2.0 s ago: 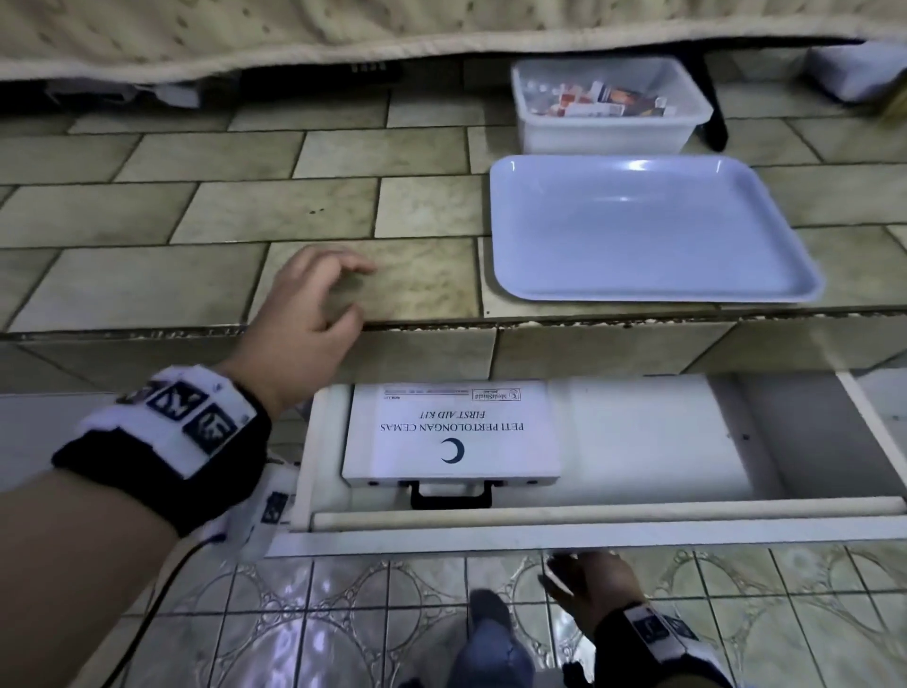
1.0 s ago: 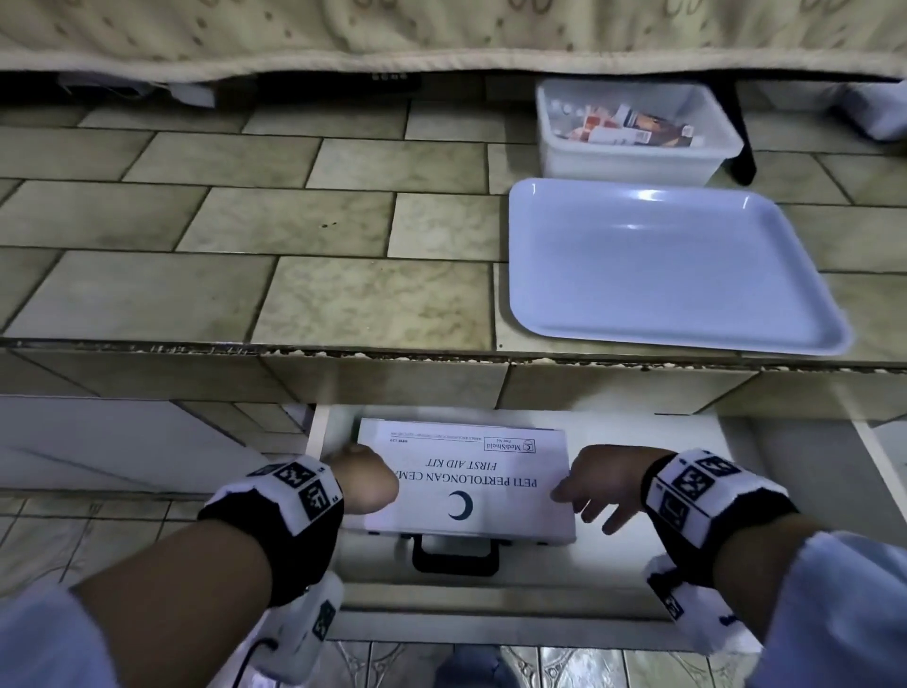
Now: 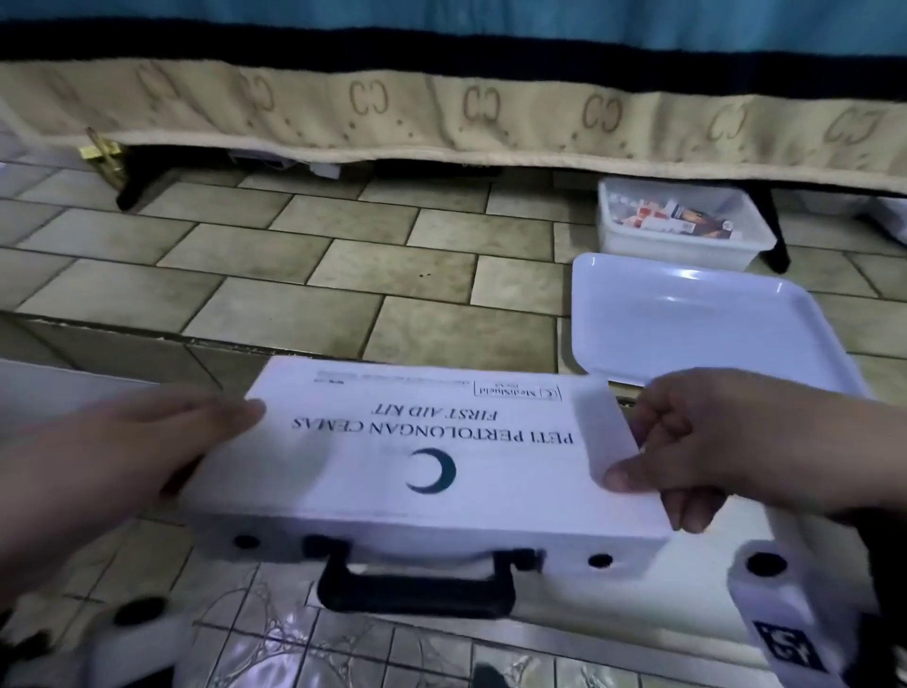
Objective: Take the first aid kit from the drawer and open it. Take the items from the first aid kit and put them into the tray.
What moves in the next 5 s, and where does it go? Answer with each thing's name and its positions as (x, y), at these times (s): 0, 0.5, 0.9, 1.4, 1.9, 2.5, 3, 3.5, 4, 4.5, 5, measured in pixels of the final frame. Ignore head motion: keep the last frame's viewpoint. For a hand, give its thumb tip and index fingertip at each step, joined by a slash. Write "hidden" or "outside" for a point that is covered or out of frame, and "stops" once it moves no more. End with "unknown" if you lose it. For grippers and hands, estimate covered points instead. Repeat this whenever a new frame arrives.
white first aid kit case: (429, 461) (404, 267) (401, 266) (401, 266) (401, 266) (401, 266) (444, 227) (461, 207) (459, 180) (468, 183) (482, 179)
white drawer: (638, 603) (638, 603) (638, 603) (639, 543) (640, 483) (544, 441) hidden hidden hidden hidden hidden
left hand: (252, 409)/(270, 413) (312, 264)/(308, 252) (416, 514)/(434, 503) (399, 618)/(420, 567) (430, 501)/(430, 468) (351, 306)/(317, 307) (366, 234)/(367, 244) (389, 214)/(388, 224) (359, 162)/(364, 162) (388, 97)/(382, 93) (401, 95)/(396, 98)
right hand: (603, 500)/(629, 491) (497, 287)/(517, 272) (582, 534)/(588, 529) (627, 611)/(650, 614) (614, 501)/(616, 501) (504, 294)/(492, 314) (536, 234)/(511, 258) (544, 215)/(526, 227) (566, 126)/(557, 142) (570, 99)/(587, 95) (586, 96)/(610, 111)

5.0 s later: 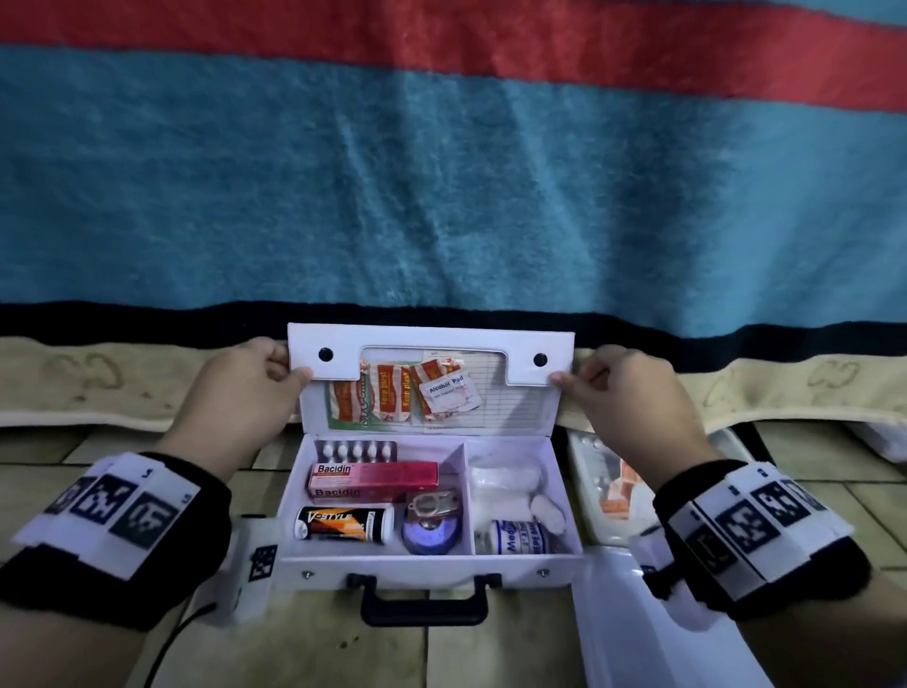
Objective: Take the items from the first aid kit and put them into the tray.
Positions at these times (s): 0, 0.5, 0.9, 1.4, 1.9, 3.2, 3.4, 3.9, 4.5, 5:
white first aid kit case: (428, 475) (457, 484) (438, 475) (439, 481) (452, 492) (460, 478) stops
white plastic tub of supplies: (631, 485) (631, 485) (631, 485) (631, 485) (631, 485) (717, 500) (720, 500) (769, 493) (723, 491) (685, 483)
clear plastic lid: (631, 477) (631, 477) (631, 477) (631, 477) (631, 477) (776, 402) (897, 423) outside hidden hidden
left hand: (308, 367)/(301, 369) (401, 372)/(384, 325) (456, 403)/(475, 355) (466, 406)/(478, 344) (511, 426)/(515, 368) (667, 554)/(654, 544) (676, 547)/(679, 555) (696, 498)/(731, 499) (653, 494)/(669, 495) (611, 512)/(625, 518)
right hand: (551, 369)/(583, 384) (586, 529)/(610, 487) (602, 521)/(611, 486) (575, 577)/(540, 577) (604, 517)/(606, 483) (853, 382)/(834, 377) outside outside (780, 552)/(780, 536) (771, 549)/(768, 555)

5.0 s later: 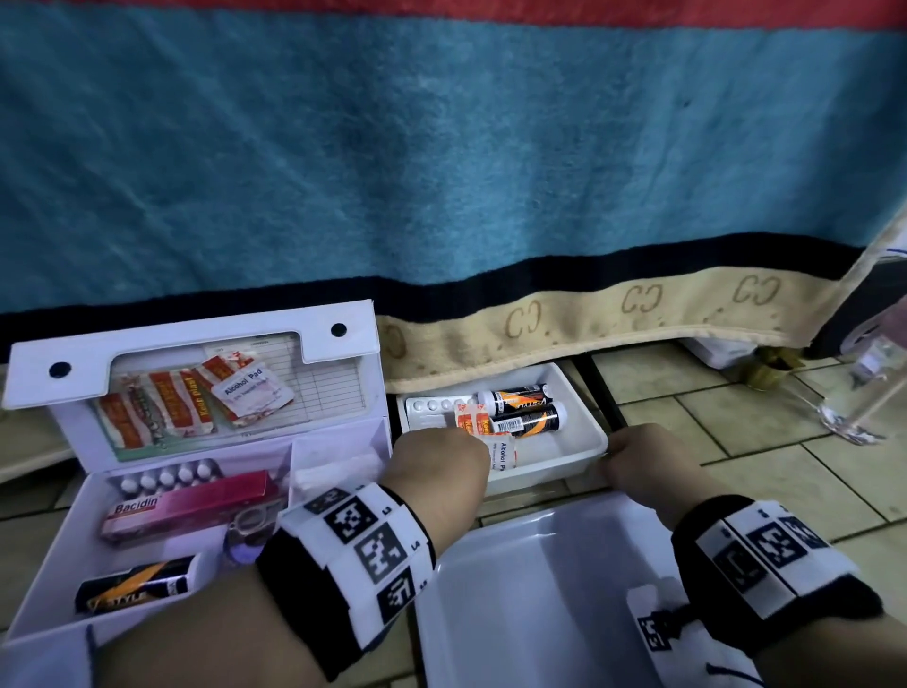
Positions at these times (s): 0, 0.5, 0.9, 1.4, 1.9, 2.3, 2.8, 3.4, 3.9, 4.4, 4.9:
white first aid kit case: (206, 475) (206, 475) (206, 475) (192, 488) (197, 494) (199, 489) (189, 494) (202, 490) (198, 489) (189, 489) (184, 489)
white plastic tub of supplies: (503, 428) (503, 435) (478, 445) stops
pale blue tray: (574, 603) (574, 603) (573, 635) (560, 634) outside stops
purple tape roll: (251, 539) (251, 539) (251, 539) (251, 539) (251, 539) (251, 539) (234, 546) (344, 449) (465, 564) hidden hidden
small red-backed box of pins: (256, 518) (256, 518) (256, 518) (256, 518) (256, 518) (256, 518) (244, 516) (279, 493) (334, 500) stops
black and orange tube: (142, 584) (142, 584) (142, 584) (142, 584) (142, 584) (142, 584) (142, 584) (142, 584) (142, 584) (150, 582) (157, 556)
left hand: (434, 472)/(457, 474) (464, 447)/(466, 443) (302, 463)/(289, 449) (162, 599)/(151, 612) (144, 604)/(112, 617) (104, 615)/(88, 620) (110, 623)/(81, 628) (106, 622)/(83, 633) (107, 622)/(89, 629) (109, 614)/(70, 629) (106, 614)/(73, 620)
right hand: (602, 471)/(599, 477) (604, 506)/(607, 490) (513, 609)/(475, 538) (512, 615)/(485, 508) (362, 528)/(377, 480) (173, 605)/(245, 590) (141, 629)/(242, 562) (316, 516)/(324, 429) (453, 624)/(429, 536) (194, 547)/(200, 537) (173, 544)/(202, 520)

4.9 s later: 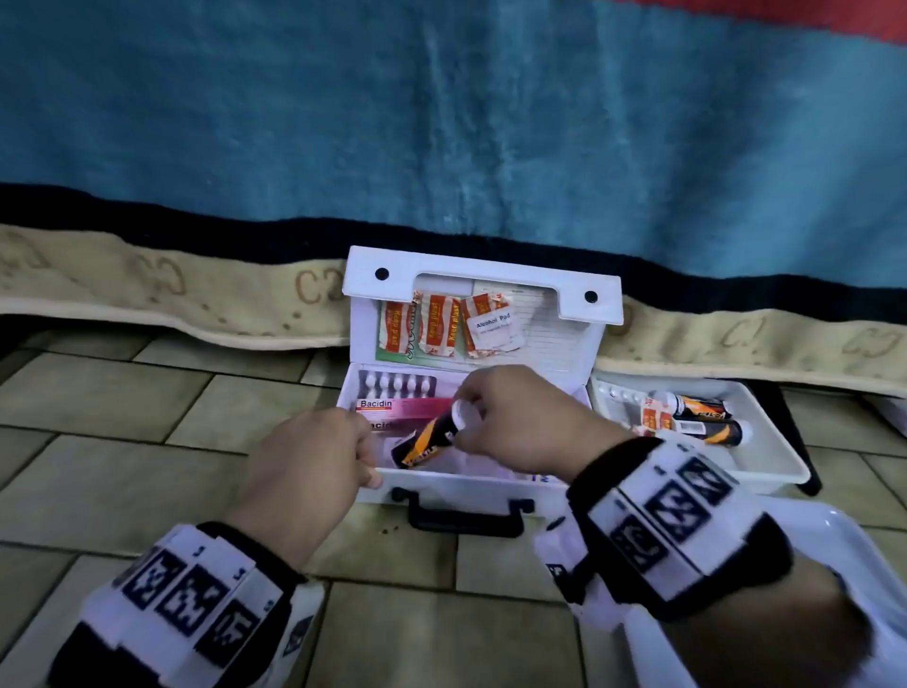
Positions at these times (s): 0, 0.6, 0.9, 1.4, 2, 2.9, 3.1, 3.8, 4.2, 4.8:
black and orange tube: (431, 437) (745, 536) (712, 546) hidden hidden (721, 556) stops
pink Bacidin box: (404, 413) (404, 413) (404, 413) (412, 417) (465, 407) (815, 524) (847, 534) stops
blister pack of white pills: (397, 384) (397, 384) (397, 384) (397, 384) (397, 384) (397, 384) (397, 384) (397, 384) (388, 408) (497, 364)
left hand: (380, 469)/(367, 464) (378, 487)/(369, 478) (380, 486)/(368, 478) (384, 481)/(370, 470) (381, 477)/(364, 472) (435, 487)/(412, 478) (394, 490)/(392, 482) (387, 470)/(377, 470) (383, 469)/(375, 470) (395, 467)/(406, 457)
right hand: (449, 431)/(460, 421) (759, 584)/(753, 552) (709, 608)/(701, 573) (460, 437)/(443, 411) (511, 417)/(492, 375) (817, 527)/(806, 493) (766, 491)/(778, 469) (407, 446)/(402, 394) (405, 423)/(405, 406) (530, 364)/(512, 352)

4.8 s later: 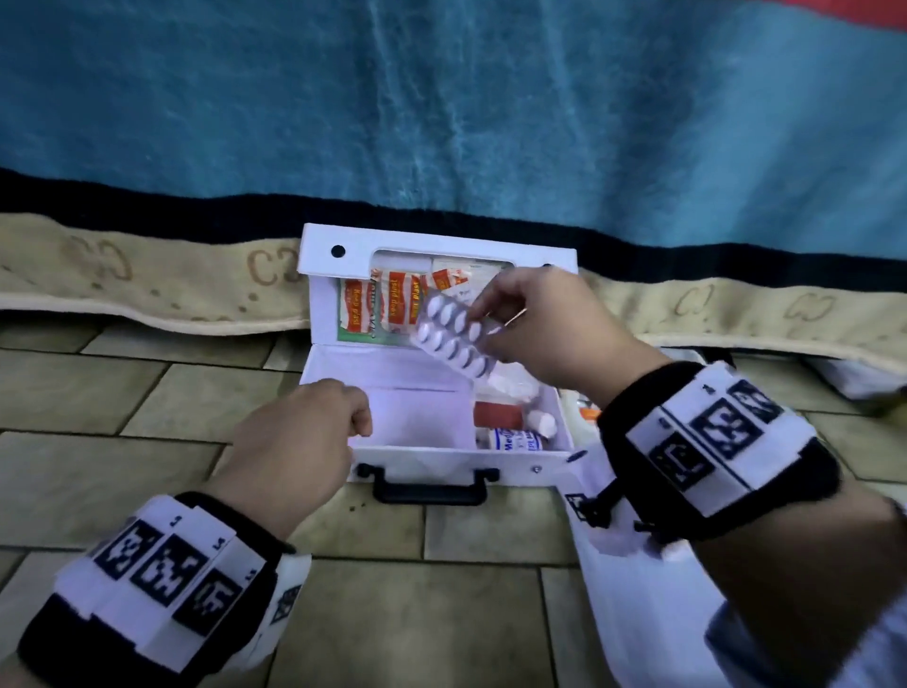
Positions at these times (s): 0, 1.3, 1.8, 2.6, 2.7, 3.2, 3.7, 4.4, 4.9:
blister pack of white pills: (456, 338) (666, 593) stops
crepe bandage roll with blue label: (512, 440) (512, 440) (503, 440) (751, 511) (730, 520) stops
small white gauze roll: (541, 423) (541, 423) (541, 423) (541, 423) (541, 423) (541, 423) (594, 398) (706, 605) hidden
left hand: (359, 444)/(368, 433) (444, 452)/(429, 453) stops
right hand: (487, 335)/(468, 324) (592, 482)/(592, 472) (527, 426)/(491, 417) (731, 496)/(736, 484) (718, 507)/(733, 496) (587, 410)/(582, 391) (601, 399)/(587, 385) (710, 648)/(741, 656) (507, 412)/(521, 389)

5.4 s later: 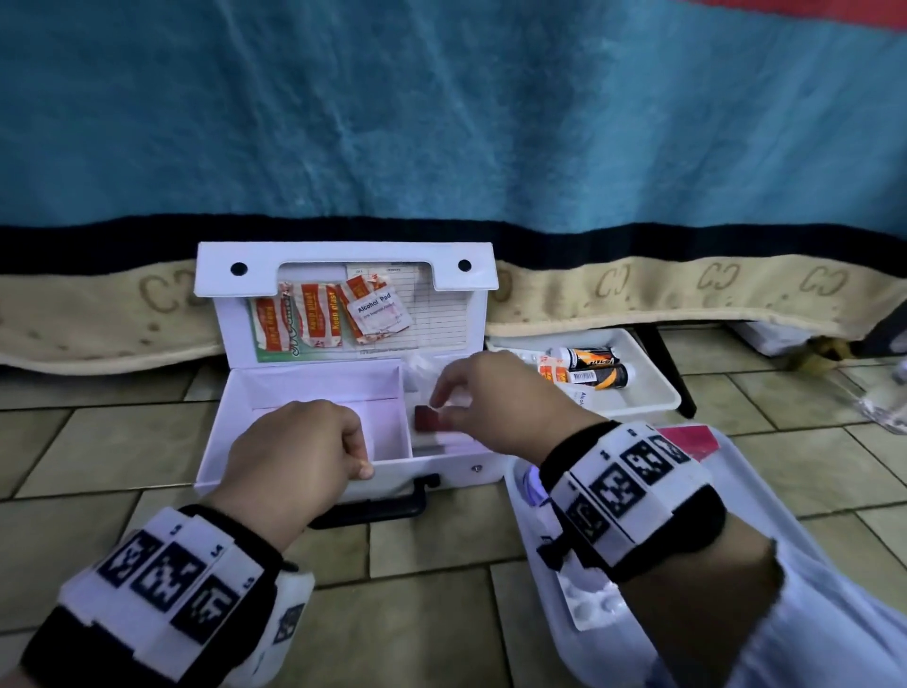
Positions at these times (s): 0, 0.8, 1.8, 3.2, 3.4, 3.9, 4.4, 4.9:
small red-backed box of pins: (431, 418) (431, 418) (429, 425) hidden hidden hidden (565, 478) (565, 478)
clear packet of cotton swabs: (429, 374) (738, 492) (723, 480) stops
white square gauze pad: (439, 430) (439, 430) (439, 430) (439, 430) (439, 430) (429, 388) (728, 365) (724, 502)
right hand: (434, 405)/(427, 399) (739, 497)/(745, 477) (449, 415)/(446, 409) (456, 422)/(443, 422) (389, 444)/(451, 461) (434, 425)/(434, 399) (739, 402)/(741, 368) (760, 518)/(730, 494)

